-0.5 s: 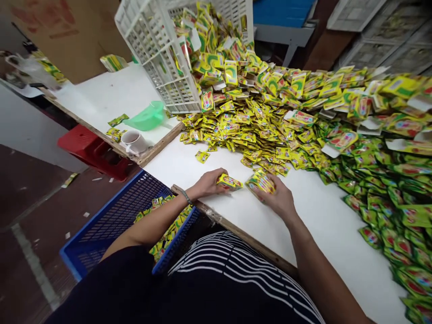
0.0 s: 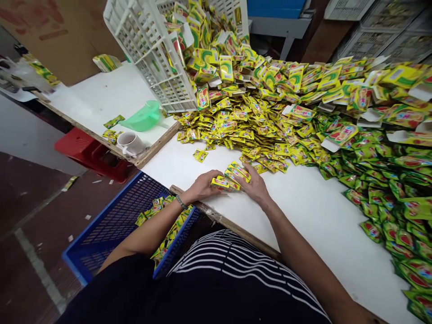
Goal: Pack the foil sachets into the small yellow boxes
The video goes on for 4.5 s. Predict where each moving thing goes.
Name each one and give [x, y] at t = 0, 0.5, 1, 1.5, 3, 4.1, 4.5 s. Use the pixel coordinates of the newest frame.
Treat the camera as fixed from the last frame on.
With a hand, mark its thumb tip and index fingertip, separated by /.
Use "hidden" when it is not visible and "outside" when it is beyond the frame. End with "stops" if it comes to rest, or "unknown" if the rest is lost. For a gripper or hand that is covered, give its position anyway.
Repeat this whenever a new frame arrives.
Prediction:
stack of small yellow boxes: [233, 176] [232, 179] [235, 181] [243, 179] hidden hidden hidden
white plastic crate: [174, 43] [174, 43] [174, 43] [174, 43] [174, 43] [174, 43] [151, 30]
left hand: [226, 192]/[225, 177] [219, 190]/[230, 171] [227, 198]/[238, 165] [243, 195]/[241, 163] [186, 170]/[182, 154] [257, 180]/[260, 168] [227, 140]/[229, 135]
right hand: [236, 177]/[242, 164] [231, 188]/[237, 166] [248, 170]/[242, 161] [267, 162]/[250, 156] [282, 146]/[270, 149] [254, 91]/[262, 93] outside

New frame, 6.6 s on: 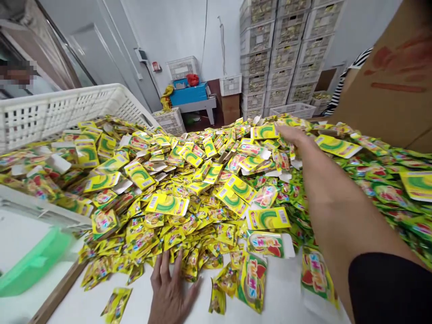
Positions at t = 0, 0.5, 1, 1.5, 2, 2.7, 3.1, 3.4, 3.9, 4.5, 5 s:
left hand: [192, 274]/[180, 251] [193, 274]/[180, 251] [195, 275]/[182, 250] [200, 273]/[187, 244] [202, 289]/[195, 258] [203, 280]/[205, 254] outside/[209, 315] outside/[172, 323] outside outside outside

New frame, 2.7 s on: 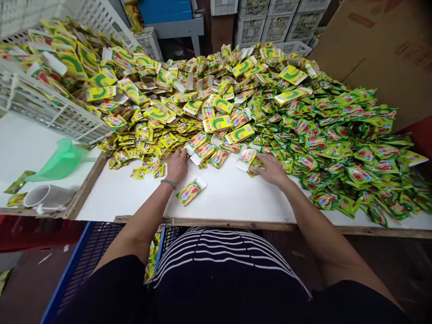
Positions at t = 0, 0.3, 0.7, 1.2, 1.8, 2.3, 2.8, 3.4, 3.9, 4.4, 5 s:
small yellow box: [190, 192] [190, 192] [190, 192] [190, 192] [190, 192] [196, 198] [203, 205] [209, 203] [208, 208] stops
green foil sachet: hidden hidden [243, 169] [222, 176] [211, 183] [219, 179] [215, 191] [211, 183] [207, 192] hidden hidden
left hand: [186, 161]/[187, 150] [184, 184]/[190, 174] [171, 180]/[169, 171] [183, 184]/[176, 182] [202, 188]/[196, 185] [204, 193]/[195, 185] [207, 198]/[202, 199] [211, 201]/[208, 197] [208, 202]/[204, 200] [199, 204]/[197, 194] [200, 205]/[195, 198]
right hand: [256, 165]/[257, 153] [243, 175]/[240, 166] [247, 167]/[248, 162] [218, 179]/[220, 176] [207, 187]/[207, 177] [215, 180]/[217, 179] [212, 189]/[214, 190] [210, 185]/[206, 182] [209, 195]/[209, 195] [199, 197]/[196, 193] [200, 197]/[200, 191]

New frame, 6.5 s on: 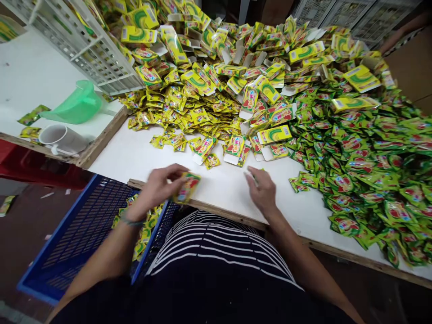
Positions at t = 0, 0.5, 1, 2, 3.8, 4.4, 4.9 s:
small yellow box: [204, 148] [204, 148] [204, 148] [210, 167] [227, 196] stops
green foil sachet: [255, 178] [250, 178] [241, 176] [240, 181] hidden hidden hidden
yellow foil sachet: [211, 161] [215, 161] [226, 173] [239, 179] hidden hidden hidden
left hand: [187, 181]/[188, 177] [215, 165]/[216, 163] [228, 169]/[225, 169] [211, 155]/[199, 149] [235, 193]/[235, 187] [229, 193]/[220, 178] [230, 192]/[224, 183]
right hand: [247, 176]/[246, 167] [253, 178]/[250, 170] [243, 176]/[238, 177] [238, 180]/[238, 179] [234, 180]/[229, 184] [236, 186]/[235, 184] [235, 184]/[231, 182]

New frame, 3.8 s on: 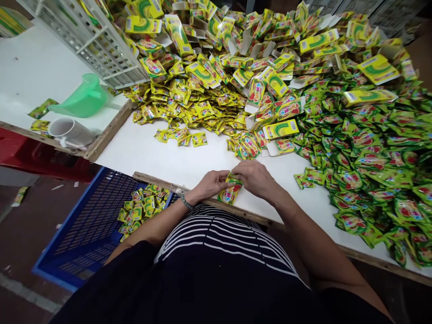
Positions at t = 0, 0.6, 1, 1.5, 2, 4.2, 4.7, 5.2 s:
bunch of yellow and green foil sachets: hidden hidden hidden hidden hidden [236, 165] [236, 168] [246, 161]
left hand: [238, 187]/[238, 182] [232, 187]/[223, 172] [233, 186]/[227, 177] [234, 188]/[226, 174] [234, 186]/[233, 180] [236, 160]/[228, 163] [238, 174]/[231, 170] [232, 157]/[227, 159]
right hand: [237, 175]/[232, 179] [239, 181]/[238, 179] [238, 178]/[234, 176] [235, 179]/[233, 180] [236, 183]/[230, 181] [233, 167]/[232, 158] [239, 164]/[238, 159] [242, 159]/[241, 158]

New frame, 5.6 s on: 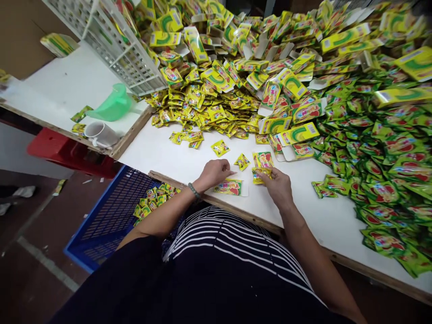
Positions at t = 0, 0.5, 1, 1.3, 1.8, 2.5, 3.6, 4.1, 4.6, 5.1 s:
small yellow box: [229, 187] [229, 187] [229, 187] [229, 187] [236, 179] [234, 185] [236, 179] [238, 176] [241, 183] [238, 185]
bunch of yellow and green foil sachets: [262, 176] [260, 170] [311, 176] [277, 188] [268, 183] [244, 169] hidden hidden hidden hidden
left hand: [235, 170]/[228, 170] [244, 163]/[241, 155] [203, 145]/[195, 137] [220, 164]/[213, 155] [240, 182]/[232, 176] [239, 183]/[236, 176] [246, 178]/[241, 170] [245, 170]/[236, 160] [249, 177]/[245, 167] [246, 178]/[240, 165]
right hand: [257, 170]/[258, 169] [257, 167]/[257, 167] [307, 170]/[309, 173] [273, 184]/[273, 180] [269, 177]/[271, 179] [250, 169]/[251, 172] [248, 167]/[247, 170] [254, 169]/[254, 160] [253, 170]/[248, 168] [247, 172]/[245, 169]

